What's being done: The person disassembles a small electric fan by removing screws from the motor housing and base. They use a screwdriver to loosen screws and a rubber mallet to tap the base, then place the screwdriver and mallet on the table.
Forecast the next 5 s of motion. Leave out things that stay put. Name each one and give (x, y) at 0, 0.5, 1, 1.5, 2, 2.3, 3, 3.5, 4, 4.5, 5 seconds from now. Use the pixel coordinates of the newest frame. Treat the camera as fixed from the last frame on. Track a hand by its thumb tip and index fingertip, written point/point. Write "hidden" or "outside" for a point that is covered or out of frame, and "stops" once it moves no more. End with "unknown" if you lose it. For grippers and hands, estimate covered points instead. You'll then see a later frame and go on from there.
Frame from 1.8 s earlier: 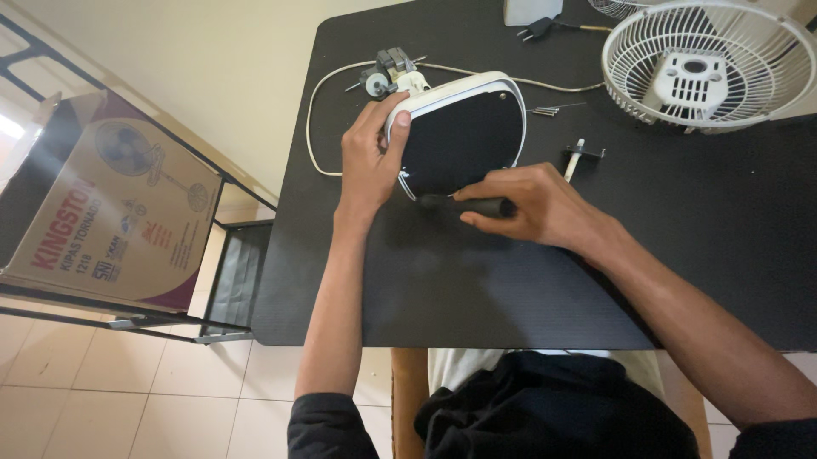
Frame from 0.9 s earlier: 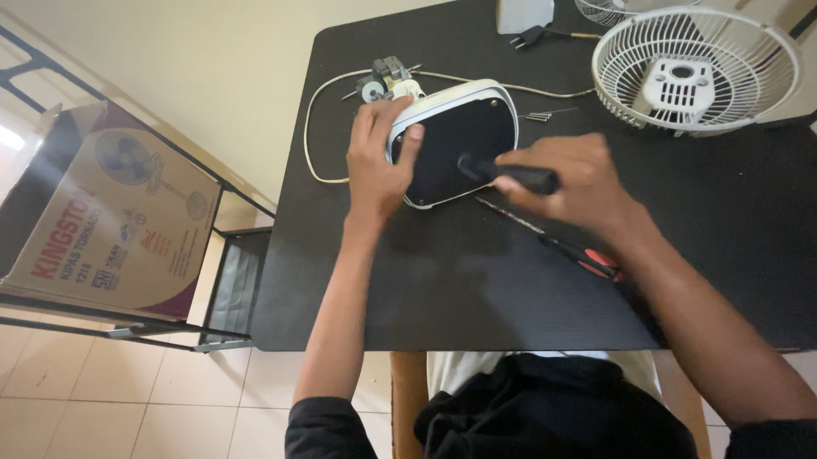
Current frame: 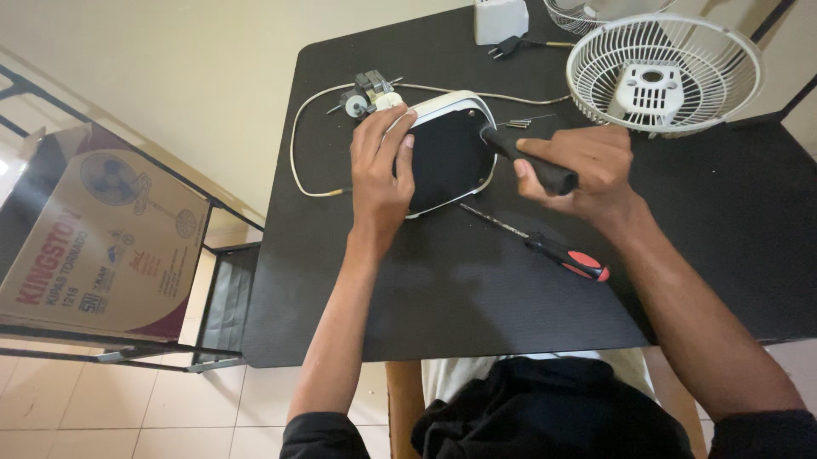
black tubular brush nozzle: (527, 159) (539, 153) (540, 147) (538, 143) (543, 148) (539, 152) (527, 162) (525, 171) (508, 176) (504, 180) (474, 212)
right hand: (519, 157)/(521, 142) (530, 146)/(537, 136) (527, 145)/(538, 139) (529, 144)/(539, 132) (530, 137)/(539, 131) (523, 143)/(534, 138) (506, 162)/(524, 158) (498, 178)/(508, 170) (482, 188)/(494, 177) (478, 192)/(489, 180) (459, 227)/(457, 203)

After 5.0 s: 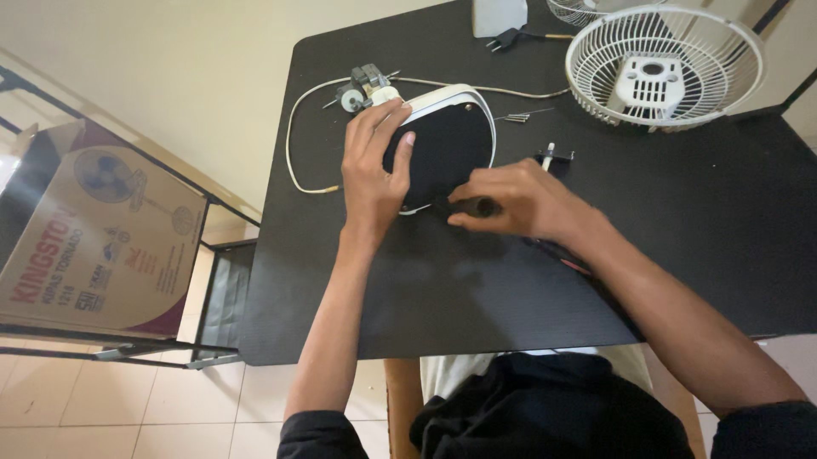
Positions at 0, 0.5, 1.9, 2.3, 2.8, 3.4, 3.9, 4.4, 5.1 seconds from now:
black tubular brush nozzle: (470, 207) (442, 215) (434, 189) (437, 178) (475, 151) (497, 140) (471, 84) (433, 57) (447, 49)
left hand: (407, 136)/(405, 107) (400, 131)/(397, 109) (375, 127)/(377, 123) (378, 126)/(377, 122) (384, 127)/(379, 120) (408, 136)/(399, 114) (406, 133)/(400, 105) stops
right hand: (455, 222)/(453, 197) (439, 242)/(423, 209) (434, 208)/(426, 176) (441, 210)/(432, 174) (472, 174)/(477, 142) (488, 152)/(497, 126) (435, 98)/(444, 67) (413, 61)/(422, 42) (426, 40)/(434, 35)

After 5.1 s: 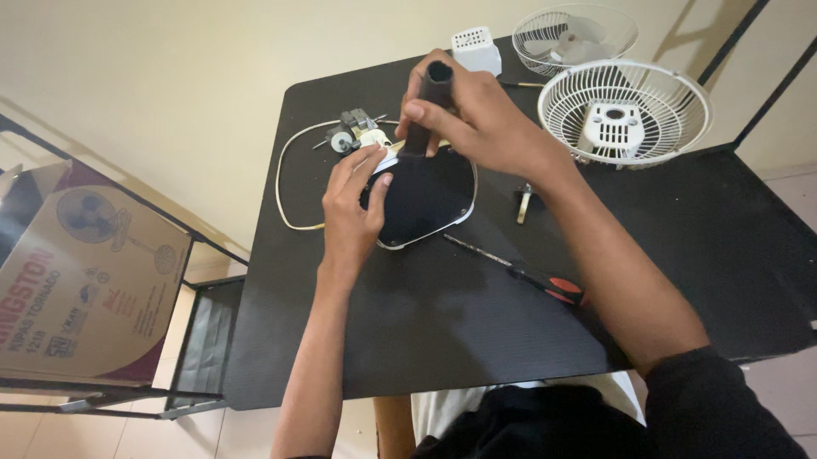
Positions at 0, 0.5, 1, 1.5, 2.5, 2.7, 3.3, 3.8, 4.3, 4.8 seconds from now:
black tubular brush nozzle: (426, 110) (431, 105) (470, 85) (461, 80) (424, 103) (440, 91) (447, 90) (438, 103) (387, 125) (395, 111)
left hand: (387, 176)/(384, 151) (388, 177)/(384, 151) (388, 178)/(385, 151) (388, 177)/(385, 151) (388, 177)/(384, 151) (389, 178)/(385, 151) (391, 178)/(387, 151) (354, 165)/(354, 153) (356, 167)/(357, 160) (368, 167)/(373, 162)
right hand: (408, 103)/(416, 97) (409, 94)/(424, 89) (442, 77)/(462, 70) (444, 64)/(450, 73) (410, 96)/(410, 101) (415, 91)/(421, 93) (415, 99)/(426, 96) (417, 109)/(427, 98) (369, 135)/(378, 121) (375, 118)/(390, 104)

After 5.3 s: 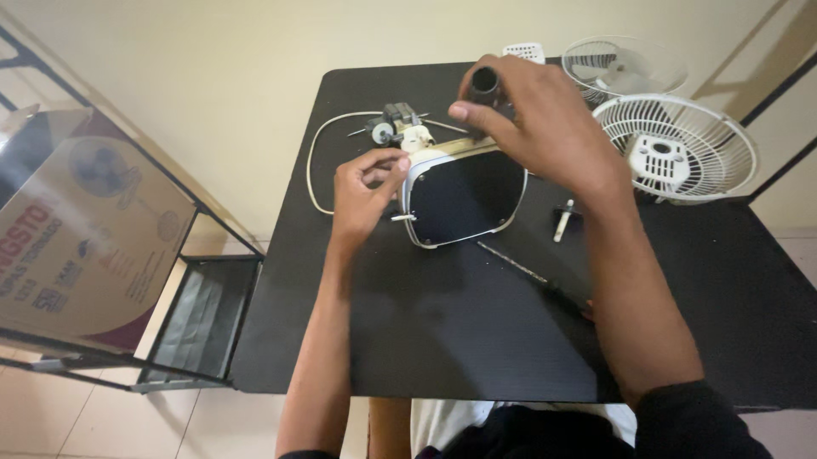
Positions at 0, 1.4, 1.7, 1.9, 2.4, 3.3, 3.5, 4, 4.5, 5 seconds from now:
black tubular brush nozzle: (481, 102) (490, 96) (487, 91) (482, 100) (482, 90) (456, 102) (462, 99) (465, 98) (478, 94) (503, 90)
left hand: (407, 162)/(408, 155) (432, 176)/(426, 147) stops
right hand: (451, 112)/(467, 98) (468, 89)/(479, 87) (471, 84)/(481, 66) (468, 90)/(477, 69) (459, 93)/(475, 70) (437, 100)/(452, 77) (445, 95)/(457, 74) (450, 91)/(464, 71) (451, 92)/(480, 68) (478, 73)/(501, 55)

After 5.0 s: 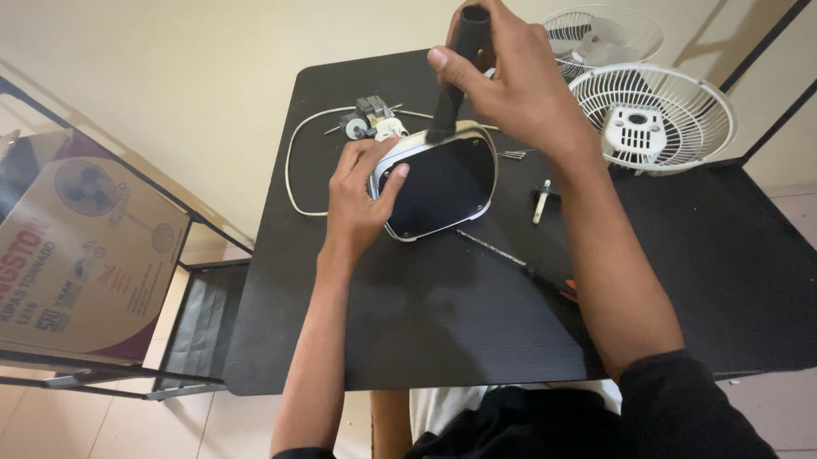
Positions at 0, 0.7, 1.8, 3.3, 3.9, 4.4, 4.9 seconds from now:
black tubular brush nozzle: (458, 73) (435, 86) (429, 89) (448, 81) (449, 69) (459, 73) (469, 69)
right hand: (430, 58)/(453, 36) (412, 83)/(436, 51) (405, 83)/(435, 58) (426, 66)/(460, 43) (425, 58)/(453, 37) (428, 67)/(458, 43) (443, 64)/(477, 30)

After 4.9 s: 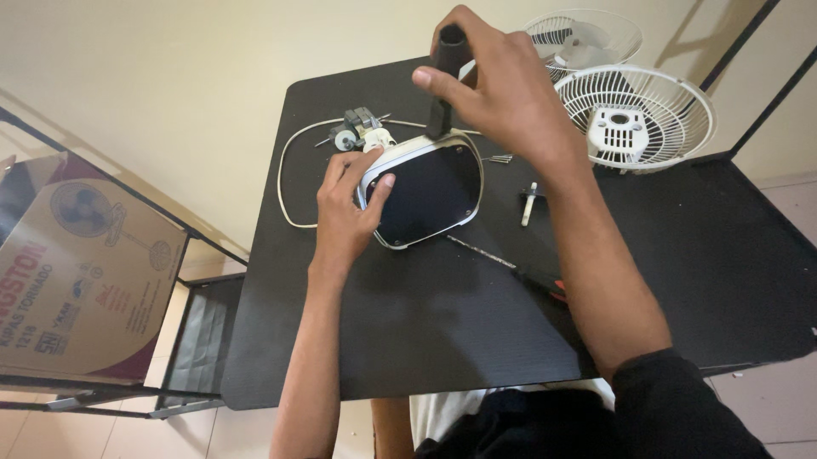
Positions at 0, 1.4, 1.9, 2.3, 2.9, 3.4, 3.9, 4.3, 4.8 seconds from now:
black tubular brush nozzle: (446, 80) (448, 54) (443, 76) (438, 71) (437, 74) (430, 84) (429, 85) (424, 83) (416, 130)
left hand: (390, 178)/(380, 150) (390, 179)/(380, 152) (390, 180)/(380, 151) (391, 180)/(381, 152) (390, 179)/(379, 151) (390, 179)/(380, 149) (390, 178)/(379, 149) (389, 176)/(379, 148) (367, 169)/(381, 147)
right hand: (420, 77)/(451, 43) (415, 54)/(441, 17) (403, 64)/(431, 41) (400, 67)/(427, 49) (401, 68)/(424, 49) (398, 75)/(422, 52) (399, 74)/(424, 50) (394, 75)/(418, 54) (396, 160)/(407, 128)

